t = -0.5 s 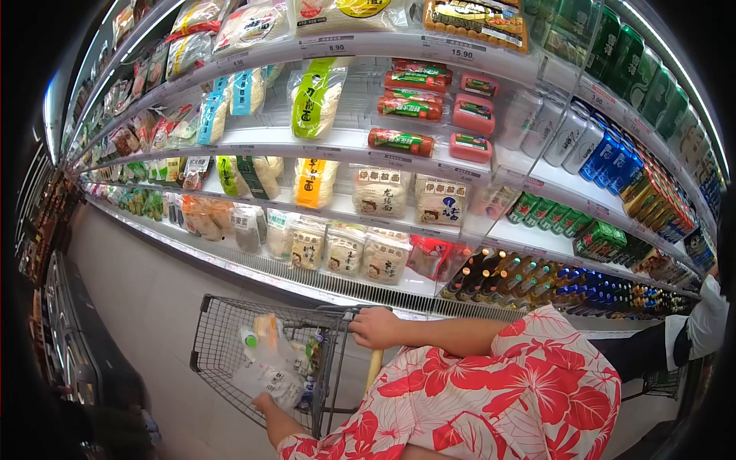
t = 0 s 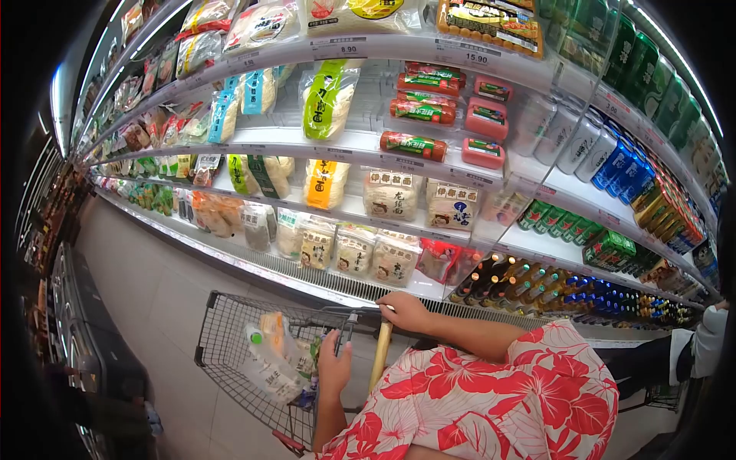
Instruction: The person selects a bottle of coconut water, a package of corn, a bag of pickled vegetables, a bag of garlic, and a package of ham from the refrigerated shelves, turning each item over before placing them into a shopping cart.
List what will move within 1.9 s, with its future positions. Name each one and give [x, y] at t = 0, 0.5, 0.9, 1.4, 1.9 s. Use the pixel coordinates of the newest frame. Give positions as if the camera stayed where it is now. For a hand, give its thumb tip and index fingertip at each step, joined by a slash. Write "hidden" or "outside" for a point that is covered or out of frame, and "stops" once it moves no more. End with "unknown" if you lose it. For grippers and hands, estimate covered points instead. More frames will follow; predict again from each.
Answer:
wire shopping cart with yellow handle: [287, 362] [294, 364] [293, 353] [282, 337] [234, 325]
clear white food bag with green sticker: [271, 363] [278, 361] [281, 355] [266, 341] [228, 330]
left hand: [347, 345]/[337, 334] [393, 354]/[385, 344] [390, 351]/[378, 338] [357, 331]/[355, 333] [303, 310]/[303, 316]

